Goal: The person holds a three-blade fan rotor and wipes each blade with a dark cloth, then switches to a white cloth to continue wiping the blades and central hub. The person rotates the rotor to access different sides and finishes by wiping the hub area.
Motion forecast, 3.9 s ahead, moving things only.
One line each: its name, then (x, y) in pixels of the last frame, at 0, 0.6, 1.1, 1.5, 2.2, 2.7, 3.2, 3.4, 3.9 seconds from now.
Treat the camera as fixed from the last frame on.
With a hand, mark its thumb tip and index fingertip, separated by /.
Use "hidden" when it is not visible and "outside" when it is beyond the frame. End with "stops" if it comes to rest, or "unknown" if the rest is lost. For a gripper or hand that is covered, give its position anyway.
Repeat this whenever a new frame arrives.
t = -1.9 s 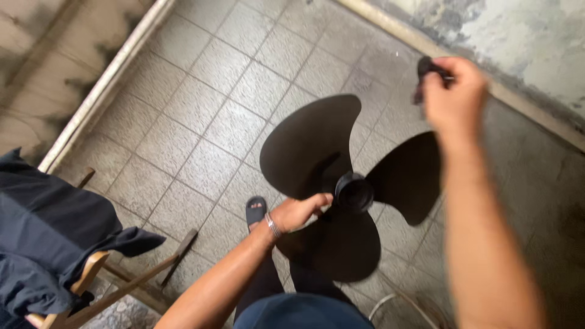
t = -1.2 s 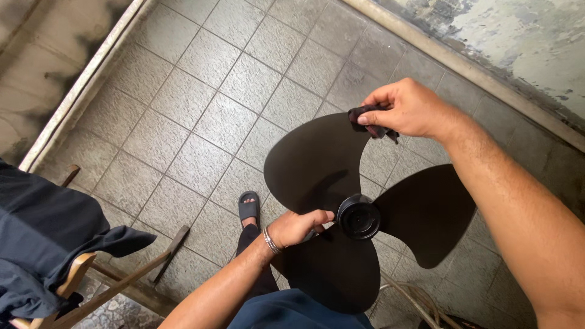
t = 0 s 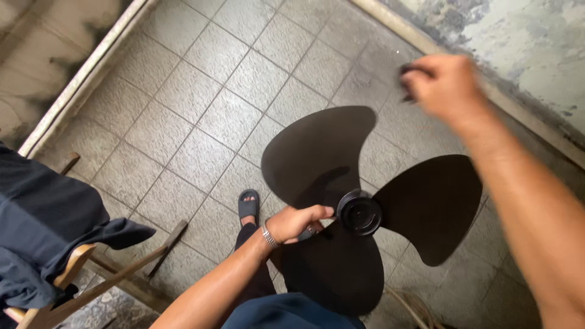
black three-blade fan rotor: (359, 214) (361, 204) (357, 215) (361, 200) (374, 209) (379, 204) (379, 210) (377, 209) (370, 210)
small dark wiping cloth: (409, 80) (378, 123) (418, 63) (347, 102) (284, 174) (272, 156) (275, 159) (292, 122) (270, 160)
left hand: (325, 208)/(331, 215) (325, 202)/(335, 208) (324, 207)/(334, 212) (327, 195)/(337, 203) (337, 199)/(347, 201) (343, 193)/(354, 198) (342, 198)/(353, 203) (341, 197)/(351, 203) (338, 200)/(346, 203)
right hand: (399, 82)/(399, 78) (371, 108)/(356, 117) (408, 58)/(409, 53) (360, 103)/(355, 95) (293, 169)/(277, 167) (290, 155)/(278, 154) (291, 156)/(280, 153) (302, 140)/(290, 130) (287, 158)/(279, 152)

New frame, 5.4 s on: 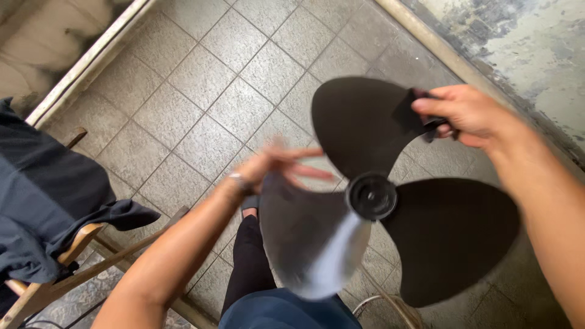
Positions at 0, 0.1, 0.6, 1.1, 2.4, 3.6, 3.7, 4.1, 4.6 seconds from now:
black three-blade fan rotor: (371, 196) (375, 179) (341, 161) (335, 168) (333, 180) (321, 171) (323, 170) (319, 168) (318, 164)
small dark wiping cloth: (428, 117) (448, 114) (429, 162) (367, 129) (361, 164) (356, 178) (356, 168) (416, 163) (363, 170)
left hand: (290, 147)/(322, 157) (252, 137)/(296, 147) (327, 167)/(338, 170) (330, 166)/(340, 166) (327, 177)/(337, 165) (314, 168)/(321, 156) (313, 167)/(322, 156) (311, 163)/(320, 152) (309, 162)/(316, 146)
right hand: (418, 103)/(414, 110) (438, 99)/(438, 109) (431, 149)/(427, 156) (380, 159)/(370, 139) (366, 170)/(362, 160) (359, 182)/(354, 174) (359, 172)/(354, 164) (401, 171)/(397, 164) (381, 184)/(375, 172)

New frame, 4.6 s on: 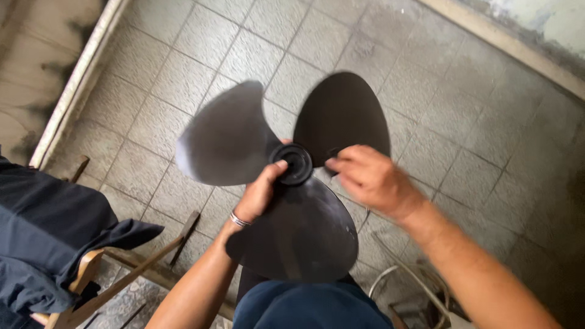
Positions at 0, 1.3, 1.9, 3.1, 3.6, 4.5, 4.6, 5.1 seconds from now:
black three-blade fan rotor: (292, 164) (284, 152) (274, 135) (259, 134) (268, 138) (284, 144) (293, 145) (317, 181)
small dark wiping cloth: (332, 163) (313, 176) (308, 221) (333, 191) (369, 137) (296, 246) (331, 218) (252, 140)
left hand: (280, 164)/(287, 146) (273, 152)/(280, 132) (265, 138)/(262, 120) (252, 136)/(248, 123) (257, 140)/(269, 144) (273, 145)/(282, 136) (282, 149)/(287, 137) (320, 178)/(320, 167)
right hand: (352, 173)/(344, 162) (324, 201)/(317, 191) (323, 227)/(315, 216) (333, 198)/(328, 191) (371, 147)/(373, 140) (313, 251)/(304, 241) (334, 234)/(325, 223) (261, 149)/(255, 144)

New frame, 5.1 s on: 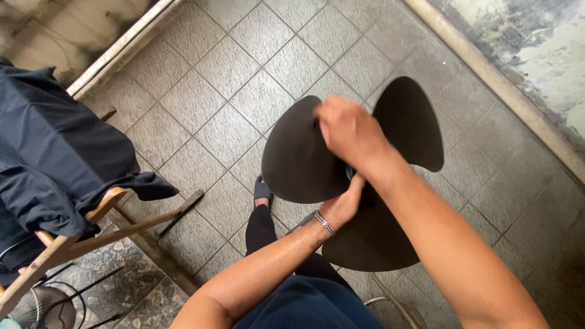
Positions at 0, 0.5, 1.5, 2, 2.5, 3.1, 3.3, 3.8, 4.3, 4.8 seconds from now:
black three-blade fan rotor: (352, 175) (334, 185) (332, 192) (319, 157) (325, 154) (342, 142) (338, 143) (345, 152) (345, 152) (338, 152)
small dark wiping cloth: (317, 114) (299, 118) (291, 133) (318, 161) (321, 136) (361, 140) (347, 136) (353, 150) (355, 146) (349, 138)
left hand: (357, 172)/(357, 164) (362, 180)/(365, 165) (363, 186)/(365, 173) (349, 172)/(351, 156) (349, 164)/(355, 148) (339, 164)/(340, 130) (347, 166)/(342, 128) (350, 177)/(346, 139) (348, 173)/(343, 139) (339, 170)/(340, 142)
right hand: (323, 124)/(318, 119) (308, 124)/(302, 119) (304, 137)/(297, 128) (329, 164)/(322, 157) (345, 141)/(337, 136) (369, 144)/(366, 130) (349, 144)/(346, 137) (357, 157)/(356, 153) (366, 146)/(365, 143) (353, 148)/(352, 142)

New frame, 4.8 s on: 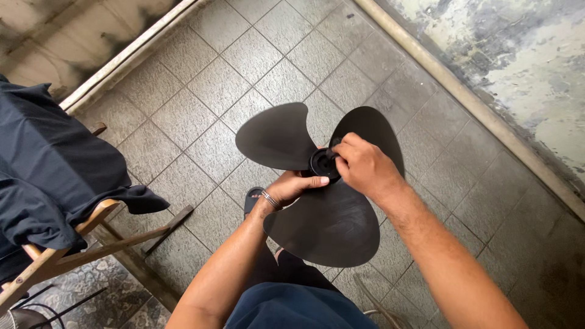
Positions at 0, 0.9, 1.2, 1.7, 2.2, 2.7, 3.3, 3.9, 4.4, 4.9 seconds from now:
black three-blade fan rotor: (325, 164) (311, 154) (310, 152) (311, 152) (300, 147) (301, 146) (314, 150) (330, 142) (333, 149) (336, 147)
small dark wiping cloth: (335, 150) (405, 151) (408, 145) (393, 137) (430, 170) (406, 163) (367, 242) (413, 181) (416, 186) (423, 173)
left hand: (327, 180)/(327, 155) (310, 168)/(314, 151) (309, 166)/(310, 149) (312, 168)/(315, 149) (299, 160)/(301, 134) (301, 161)/(304, 142) (313, 165)/(314, 138) (303, 155)/(308, 148) (323, 149)/(321, 159) (324, 149)/(322, 166)
right hand: (339, 159)/(337, 153) (414, 150)/(414, 139) (416, 149)/(419, 138) (392, 146)/(390, 133) (427, 167)/(425, 159) (406, 165)/(402, 155) (360, 236)/(353, 215) (428, 157)/(422, 169) (425, 161)/(423, 170) (429, 163)/(429, 158)

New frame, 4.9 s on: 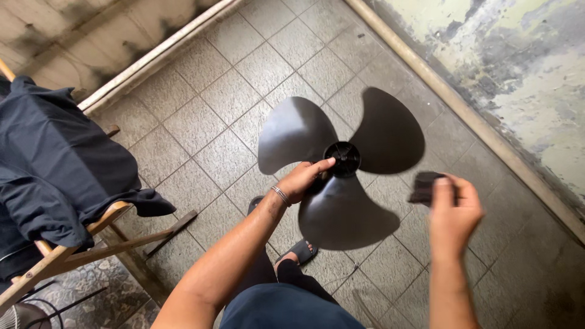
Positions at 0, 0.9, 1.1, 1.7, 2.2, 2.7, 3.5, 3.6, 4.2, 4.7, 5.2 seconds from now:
black three-blade fan rotor: (342, 159) (331, 148) (329, 152) (330, 152) (325, 152) (321, 142) (324, 160) (321, 165) (324, 180) (326, 192) (319, 186)
small dark wiping cloth: (427, 188) (357, 156) (355, 161) (356, 170) (380, 165) (341, 183) (391, 167) (419, 154) (352, 148) (374, 123) (384, 133)
left hand: (330, 161)/(327, 177) (323, 153)/(337, 167) (322, 155)/(337, 167) (314, 150)/(336, 161) (307, 150)/(331, 159) (303, 140)/(324, 153) (306, 155)/(322, 171) (303, 158)/(319, 172) (312, 169)/(304, 199) (316, 181)/(315, 191) (310, 176)/(307, 191)
right hand: (434, 179)/(433, 174) (330, 193)/(347, 167) (334, 192)/(347, 169) (343, 201)/(350, 179) (361, 195)/(368, 176) (337, 218)/(337, 198) (404, 176)/(400, 163) (421, 165)/(423, 150) (364, 178)/(356, 153) (375, 158)/(371, 132) (393, 152)/(389, 131)

